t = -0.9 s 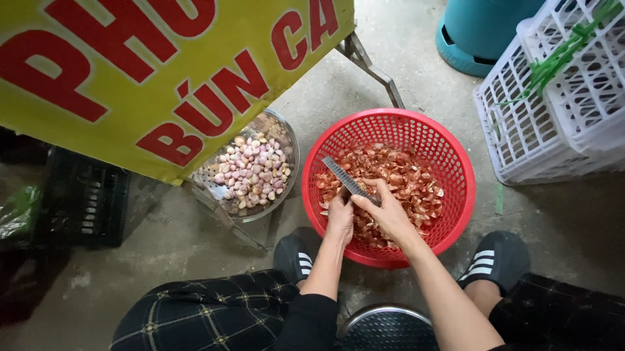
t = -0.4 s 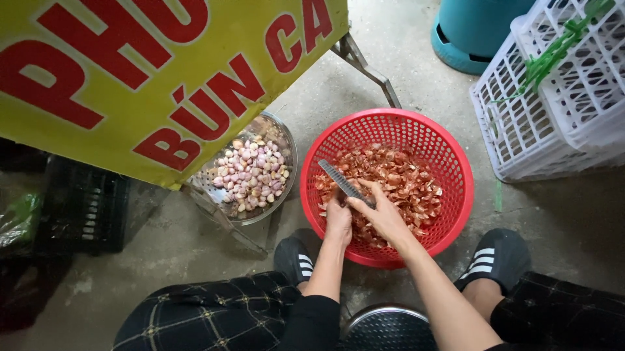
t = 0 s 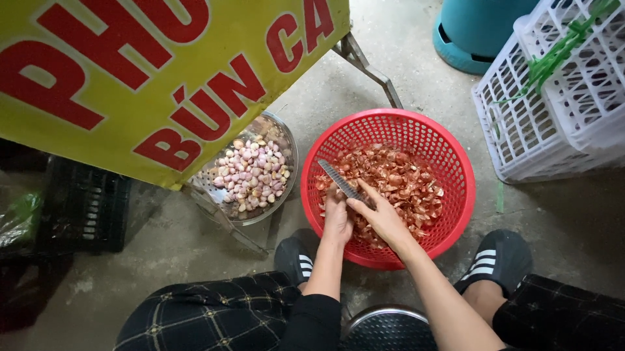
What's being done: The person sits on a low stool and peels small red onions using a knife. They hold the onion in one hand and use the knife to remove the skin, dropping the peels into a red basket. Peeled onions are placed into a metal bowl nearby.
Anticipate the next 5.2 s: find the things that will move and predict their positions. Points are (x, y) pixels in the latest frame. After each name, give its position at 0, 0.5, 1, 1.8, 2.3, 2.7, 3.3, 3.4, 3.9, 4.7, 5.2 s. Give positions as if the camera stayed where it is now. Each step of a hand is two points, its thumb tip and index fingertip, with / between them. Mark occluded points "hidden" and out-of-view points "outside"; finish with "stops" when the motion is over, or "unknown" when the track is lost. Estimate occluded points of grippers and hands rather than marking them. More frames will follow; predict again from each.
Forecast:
black-handled kitchen knife: (364, 201) (366, 201) (368, 199) (382, 226) (389, 212) (390, 223) (387, 215) (386, 224) (374, 202) (388, 212) (384, 214)
small red onion: (342, 197) (344, 196) (352, 197) (351, 192) (357, 190) (359, 189) (360, 192) (357, 188) (349, 192) (363, 191) (358, 195)
left hand: (349, 189)/(342, 182) (353, 197)/(350, 183) (358, 198)/(357, 191) (357, 191)/(349, 182) (355, 191)/(353, 180) (360, 195)/(357, 179) (358, 197)/(358, 185) (358, 193)/(356, 183) (360, 193)/(356, 184) (358, 191)/(361, 181) (354, 191)/(357, 179)
right hand: (346, 200)/(354, 179) (350, 198)/(356, 178) (357, 196)/(364, 188) (361, 194)/(361, 187) (381, 190)/(376, 205) (372, 189)/(377, 180) (375, 188)/(374, 204) (365, 194)/(367, 182) (363, 197)/(365, 180) (378, 186)/(377, 214) (375, 180)/(373, 214)

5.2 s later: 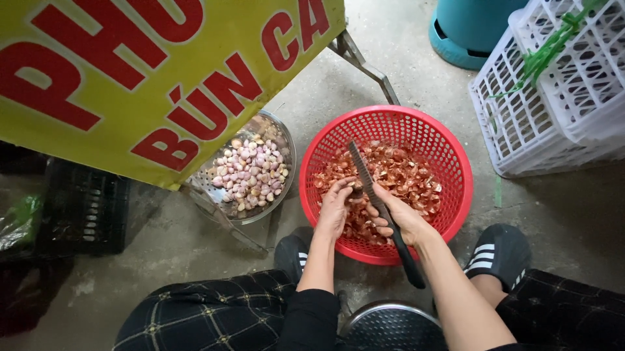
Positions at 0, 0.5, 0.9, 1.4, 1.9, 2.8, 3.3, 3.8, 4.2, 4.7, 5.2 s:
black-handled kitchen knife: (381, 210) (379, 213) (379, 212) (383, 211) (394, 209) (373, 211) (380, 209) (379, 210) (390, 208) (378, 213) (385, 210)
left hand: (351, 187)/(354, 176) (346, 188)/(351, 177) (355, 187)/(355, 177) (352, 186)/(353, 180) (353, 184)/(359, 179) (353, 186)/(352, 184) (354, 187)/(349, 173) (355, 189)/(356, 176) (354, 188)/(353, 176) (352, 185)/(352, 185) (261, 181)/(278, 172)
right hand: (371, 176)/(371, 210) (368, 183)/(367, 206) (368, 186)/(360, 202) (375, 184)/(374, 206) (387, 177)/(385, 193) (362, 187)/(357, 175) (370, 181)/(360, 200) (369, 184)/(362, 176) (381, 182)/(372, 187) (367, 186)/(358, 181) (379, 188)/(372, 208)

